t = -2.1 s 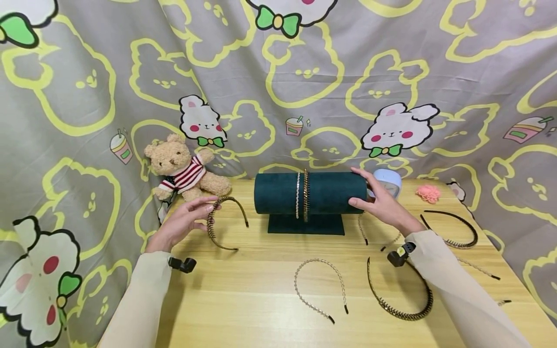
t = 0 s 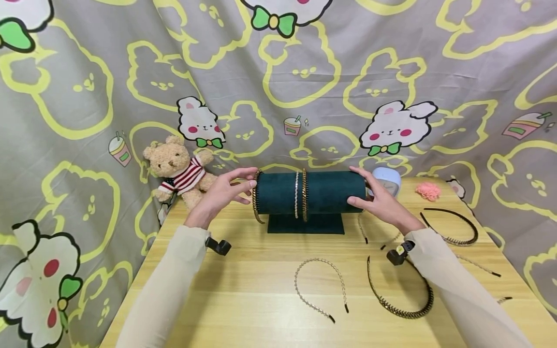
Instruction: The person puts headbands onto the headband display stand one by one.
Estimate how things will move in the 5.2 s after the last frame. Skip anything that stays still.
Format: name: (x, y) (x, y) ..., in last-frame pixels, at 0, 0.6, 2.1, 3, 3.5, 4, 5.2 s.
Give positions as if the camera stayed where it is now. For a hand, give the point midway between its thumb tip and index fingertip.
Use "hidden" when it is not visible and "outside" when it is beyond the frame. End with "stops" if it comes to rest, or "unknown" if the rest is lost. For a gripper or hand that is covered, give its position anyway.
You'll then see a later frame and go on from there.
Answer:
bronze toothed headband: (255, 195) (256, 196) (284, 196) stops
left hand: (255, 176) (256, 180) (285, 181) (289, 182) (275, 183) (237, 196) (301, 262)

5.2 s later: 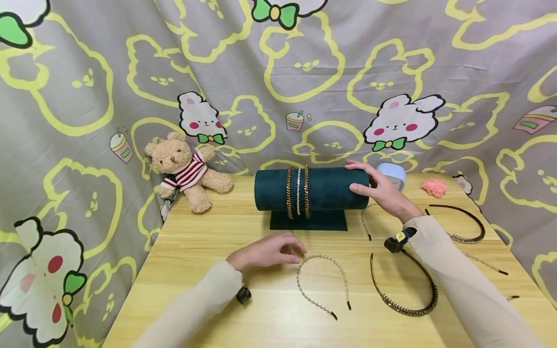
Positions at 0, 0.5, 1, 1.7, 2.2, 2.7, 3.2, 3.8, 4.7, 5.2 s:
thin pearl headband: (315, 255) (314, 256) (307, 252) (307, 250) (309, 249) (308, 249) (308, 249) (304, 246) (294, 246) (278, 241)
left hand: (303, 260) (313, 267) (313, 263) (311, 261) (312, 256) (312, 250) (312, 251) (307, 248) (298, 249) (284, 241)

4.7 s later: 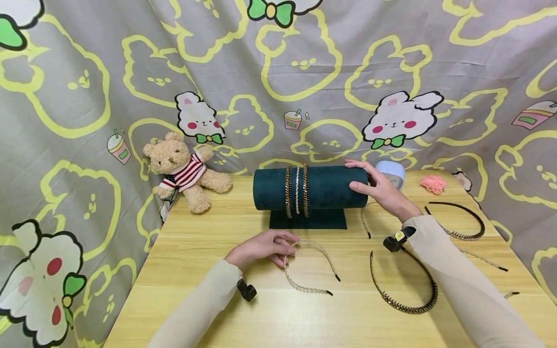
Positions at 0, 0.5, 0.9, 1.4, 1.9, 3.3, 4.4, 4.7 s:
thin pearl headband: (293, 246) (277, 241) (256, 232) (227, 215) (227, 193) (255, 189) stops
left hand: (297, 248) (283, 240) (262, 230) (232, 211) (228, 189) (260, 171) (257, 175) (258, 180)

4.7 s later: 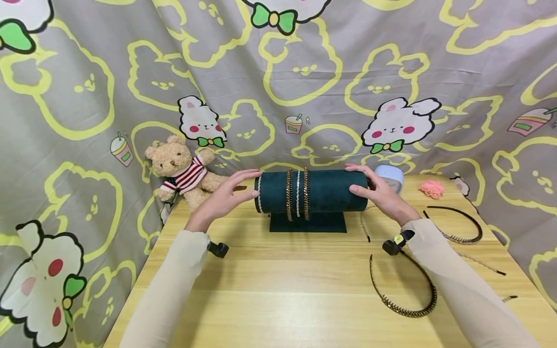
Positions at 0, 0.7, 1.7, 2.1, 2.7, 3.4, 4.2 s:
thin pearl headband: (260, 192) (271, 193) (282, 193) stops
left hand: (259, 183) (273, 182) (282, 181) (270, 179) stops

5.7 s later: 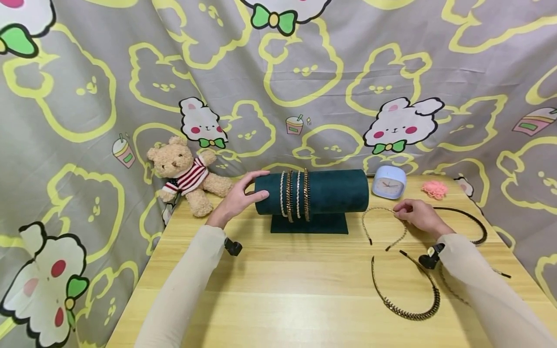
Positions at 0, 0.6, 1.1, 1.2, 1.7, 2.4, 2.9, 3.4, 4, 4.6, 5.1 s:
thin pearl headband: (386, 209) (389, 206) (391, 197) (391, 194) (382, 185) (367, 188) (365, 189) (363, 190) (361, 190) (352, 190) (339, 191)
right hand: (397, 214) (399, 209) (400, 201) (398, 199) (387, 187) (369, 182) (366, 181) (366, 179) (363, 180) (353, 180) (339, 181)

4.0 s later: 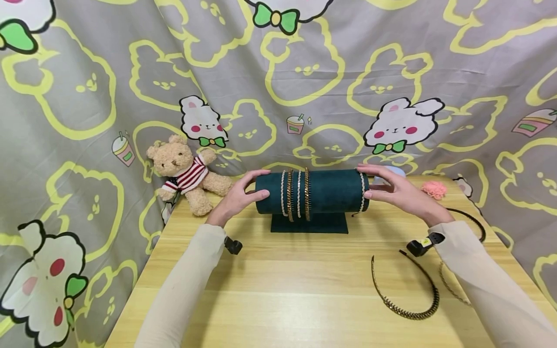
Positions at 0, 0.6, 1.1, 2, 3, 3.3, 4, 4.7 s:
thin pearl headband: (363, 189) (354, 190) (341, 190) (331, 191) (322, 191) stops
right hand: (364, 180) (354, 180) (340, 181) (331, 182) (321, 182) (320, 182) (354, 180) (405, 207)

